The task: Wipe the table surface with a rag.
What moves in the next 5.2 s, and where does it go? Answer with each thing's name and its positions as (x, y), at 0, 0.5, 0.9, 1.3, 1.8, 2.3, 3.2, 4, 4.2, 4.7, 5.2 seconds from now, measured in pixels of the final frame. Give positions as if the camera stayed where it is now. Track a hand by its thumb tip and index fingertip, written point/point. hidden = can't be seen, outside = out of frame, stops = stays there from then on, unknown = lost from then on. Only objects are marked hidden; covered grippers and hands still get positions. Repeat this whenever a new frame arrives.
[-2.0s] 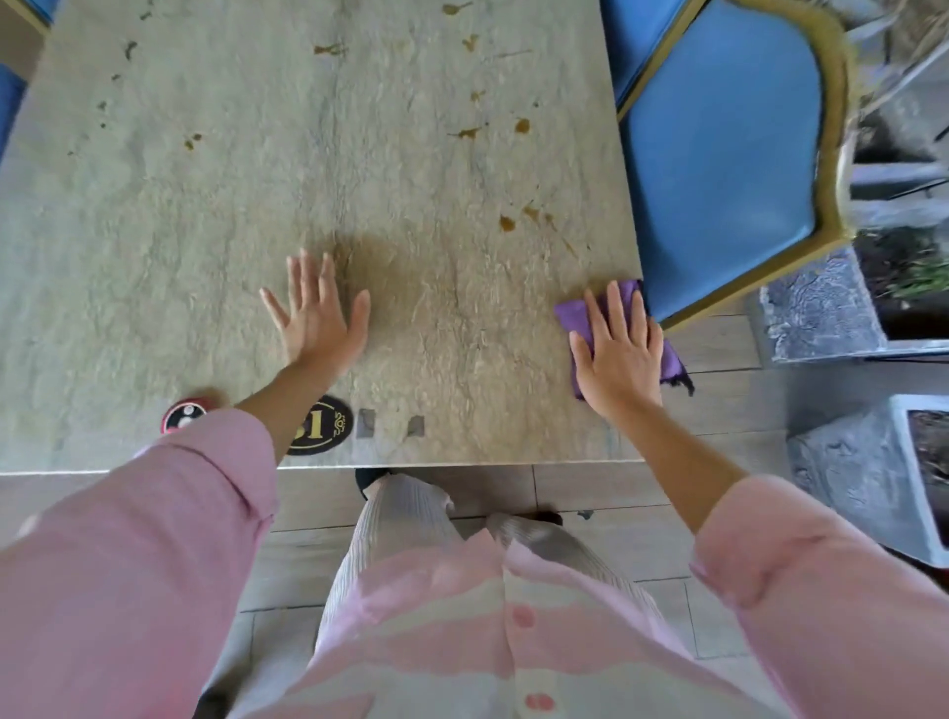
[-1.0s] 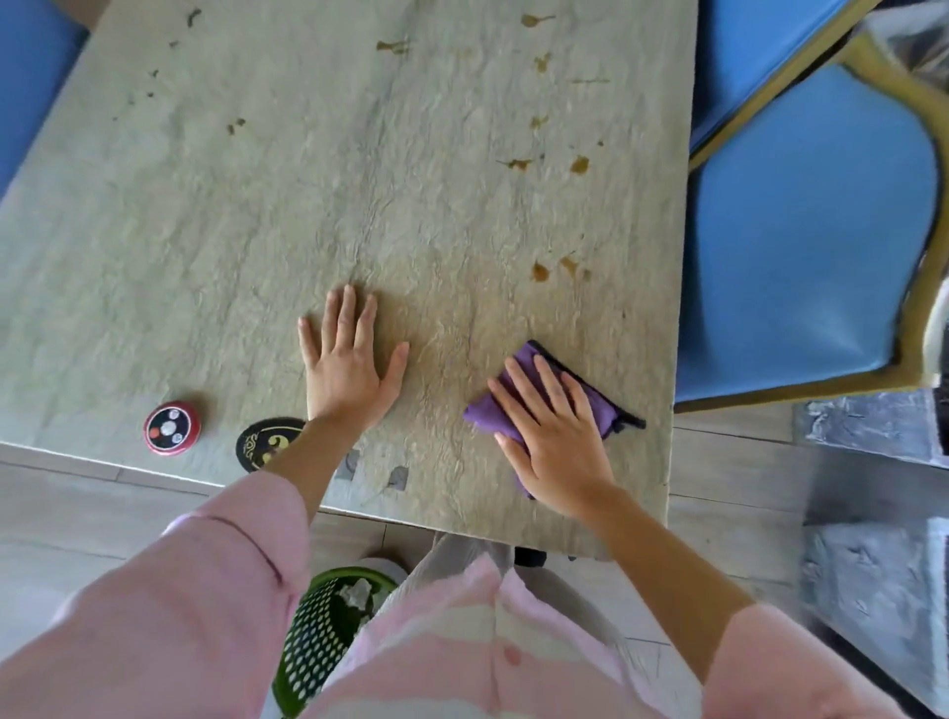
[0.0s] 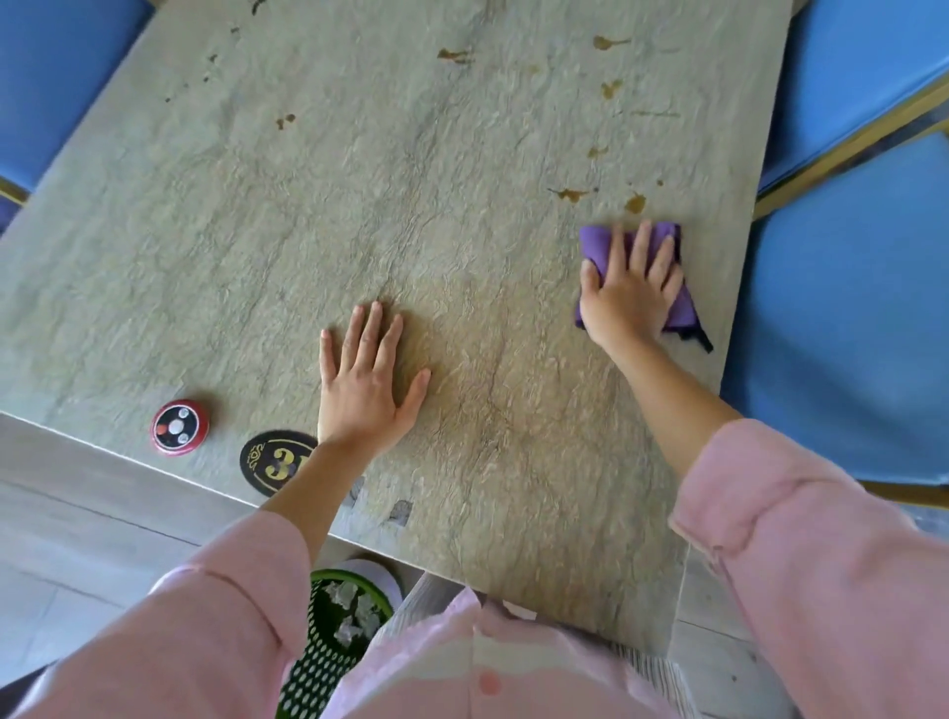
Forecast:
purple rag with black trim: (635, 279) (618, 316) (490, 281) (614, 171) (692, 248) (647, 362) (614, 241) (615, 381) (650, 320) (666, 280) (696, 171)
left hand: (422, 369)/(392, 315) (422, 370)/(391, 317) (422, 368)/(391, 315) (424, 367)/(393, 315) (427, 367)/(394, 315) (426, 367)/(392, 316) (535, 450)/(472, 442) (541, 449)/(476, 441) (540, 449)/(475, 441) (542, 436)/(471, 440) (626, 236)/(562, 247)
right hand: (583, 266)/(613, 235) (576, 314)/(590, 279) (454, 311)/(452, 269) (579, 175)/(599, 144) (651, 255)/(659, 224) (613, 386)/(599, 339) (583, 278)/(568, 241) (620, 431)/(569, 399) (669, 355)/(611, 353) (690, 314)/(636, 314) (702, 209)/(656, 187)

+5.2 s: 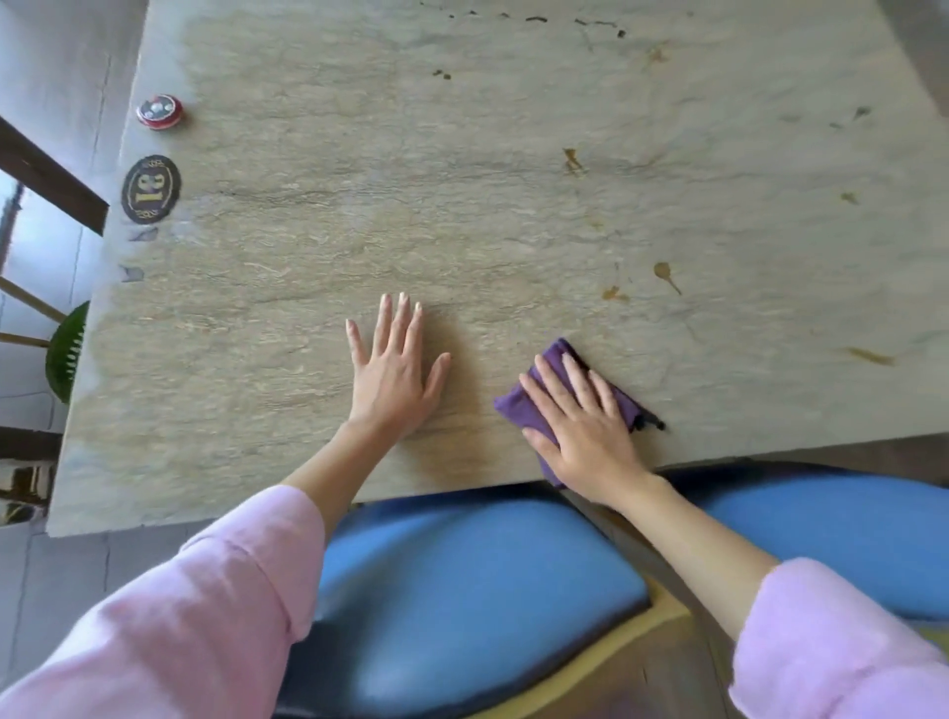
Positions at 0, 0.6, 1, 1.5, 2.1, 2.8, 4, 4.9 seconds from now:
purple rag with black trim: (568, 406) (586, 347) (644, 236) (633, 236) (619, 279) (694, 377) (758, 378) (848, 312)
left hand: (445, 354)/(415, 308) (460, 345)/(426, 300) (462, 344)/(428, 300) (460, 345)/(428, 301) (460, 345)/(427, 303) (463, 347)/(427, 304) (467, 345)/(426, 302) (676, 345)/(634, 304)
right hand: (532, 430)/(533, 376) (548, 355)/(555, 311) (596, 226)/(632, 205) (594, 226)/(617, 203) (575, 295)/(576, 257) (663, 391)/(661, 344) (737, 408)/(709, 362) (803, 312)/(814, 288)

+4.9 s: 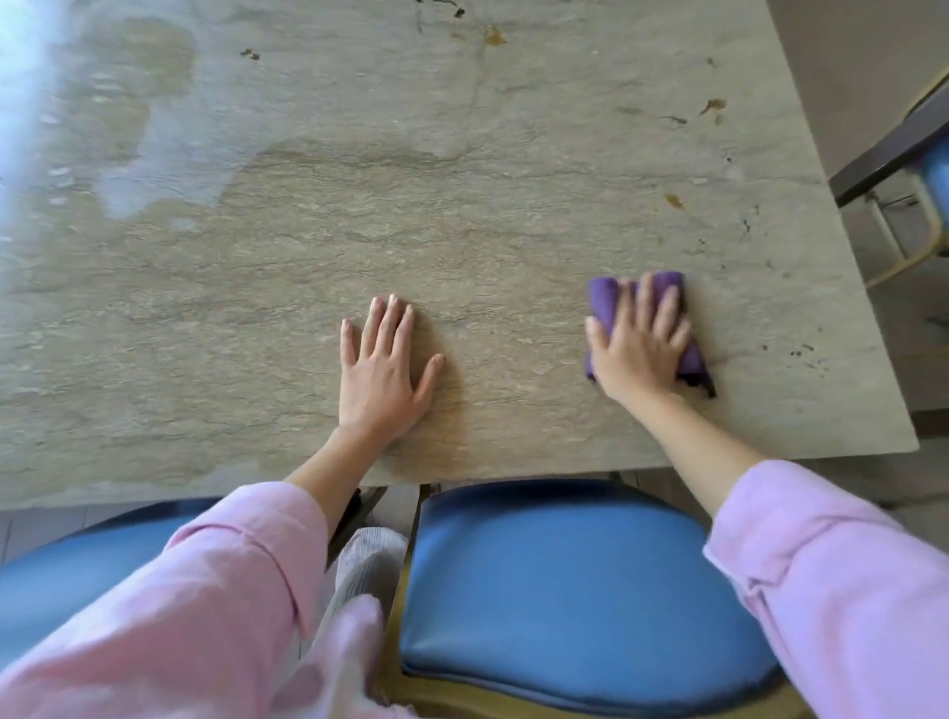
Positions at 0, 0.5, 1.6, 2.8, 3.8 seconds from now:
purple rag with black trim: (642, 326) (732, 358) (735, 406) (691, 365) (747, 241)
left hand: (436, 355)/(403, 309) (436, 353)/(402, 309) (471, 338)/(425, 307) (572, 344)/(526, 305) (568, 347)/(522, 299)
right hand: (589, 325)/(621, 298) (687, 350)/(712, 320) (699, 422)/(697, 372) (656, 386)/(656, 335) (707, 233)/(723, 208)

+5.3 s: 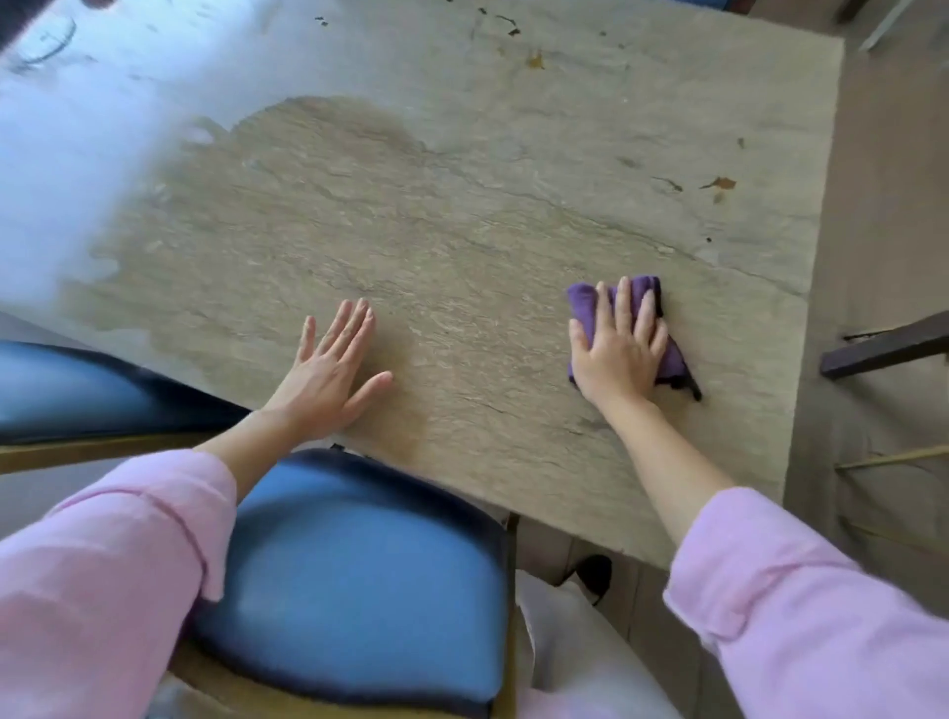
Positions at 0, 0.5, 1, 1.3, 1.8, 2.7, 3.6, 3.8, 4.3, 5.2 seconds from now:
purple rag with black trim: (623, 332) (729, 397) (736, 351) (644, 400) (688, 269) (729, 245) (627, 116) (501, 114) (552, 121) (684, 73)
left hand: (387, 372)/(369, 310) (554, 407)/(511, 347) (559, 409)/(516, 356) (556, 409)/(513, 356) (543, 370)/(519, 330) (565, 281)/(513, 282) (539, 270)/(485, 269) (537, 273)/(485, 269) (539, 272)/(485, 272) (647, 198)/(586, 204)
right hand: (572, 327)/(597, 302) (681, 395)/(698, 364) (695, 359)/(698, 318) (613, 430)/(604, 379) (644, 279)/(651, 247) (706, 271)/(683, 235) (589, 123)/(586, 99) (470, 129)/(464, 98) (518, 133)/(513, 103) (658, 87)/(651, 56)

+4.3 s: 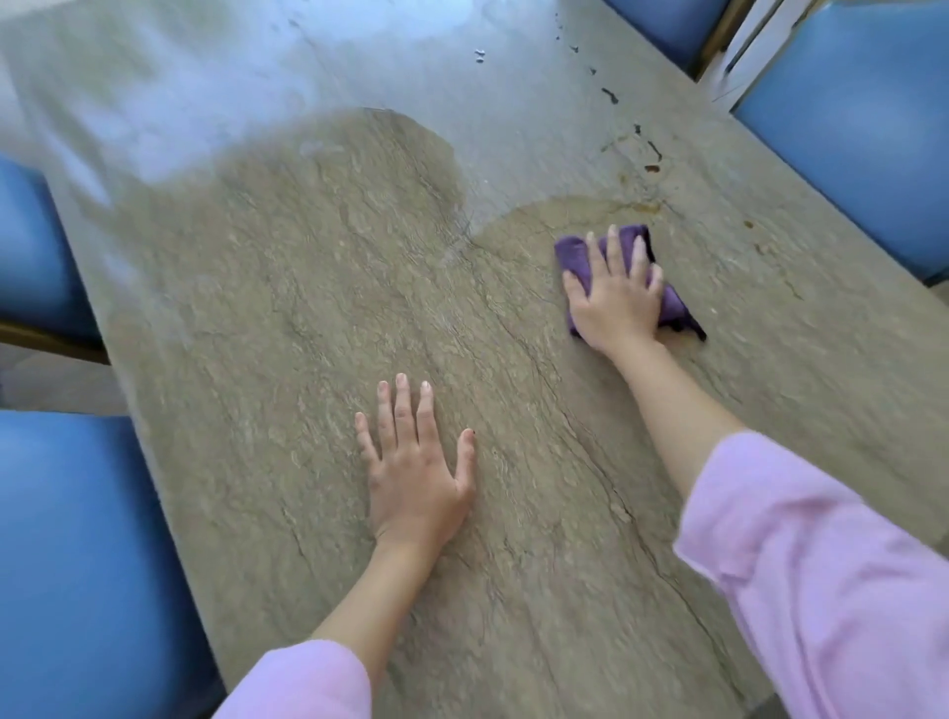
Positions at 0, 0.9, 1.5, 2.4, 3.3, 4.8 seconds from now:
purple rag with black trim: (615, 283) (814, 323) (947, 331) (730, 234) (693, 230) (672, 137)
left hand: (463, 433)/(419, 391) (638, 441)/(570, 398) (713, 439)/(645, 402) (710, 440)/(644, 402) (714, 427)/(643, 402) (730, 253)/(681, 302)
right hand: (566, 274)/(590, 239) (768, 321)/(787, 281) (900, 319)/(910, 288) (697, 246)/(695, 207) (692, 265)/(652, 235) (663, 162)/(630, 129)

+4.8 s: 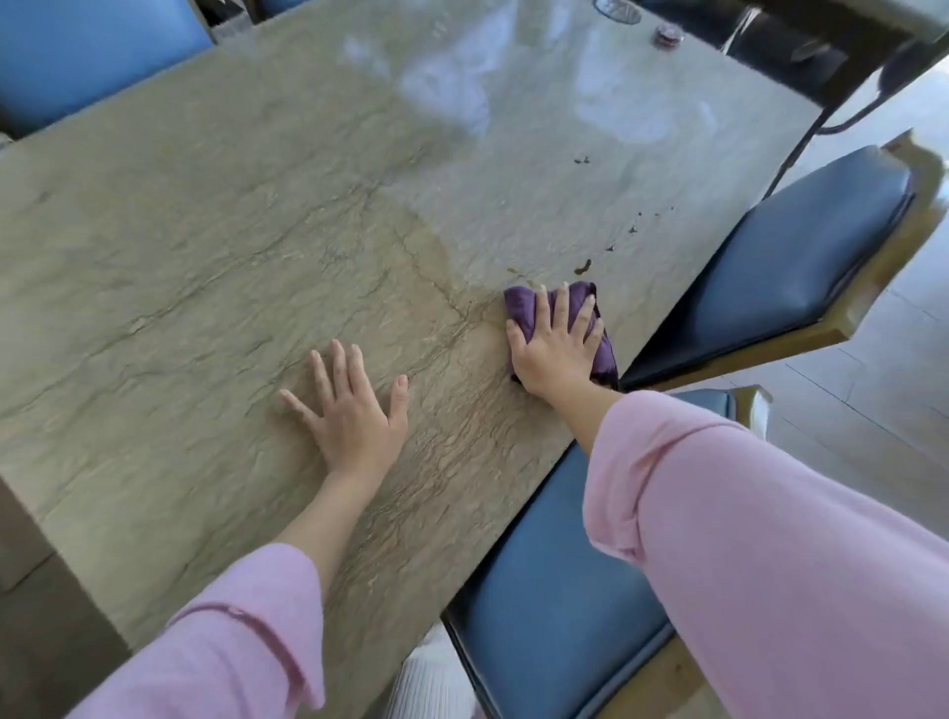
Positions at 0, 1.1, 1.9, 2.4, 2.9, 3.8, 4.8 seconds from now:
purple rag with black trim: (558, 332) (546, 252) (506, 179) (520, 296) (564, 212) (667, 167) (512, 85)
left hand: (400, 379)/(348, 353) (425, 311)/(371, 310) (421, 310)/(368, 307) (411, 322)/(370, 308) (474, 285)/(431, 280) (556, 204)/(510, 207) (554, 204)/(513, 198)
right hand: (513, 321)/(546, 288) (520, 276)/(507, 249) (478, 188)/(473, 161) (517, 335)/(484, 306) (549, 233)/(531, 210) (663, 196)/(629, 178) (496, 96)/(483, 74)

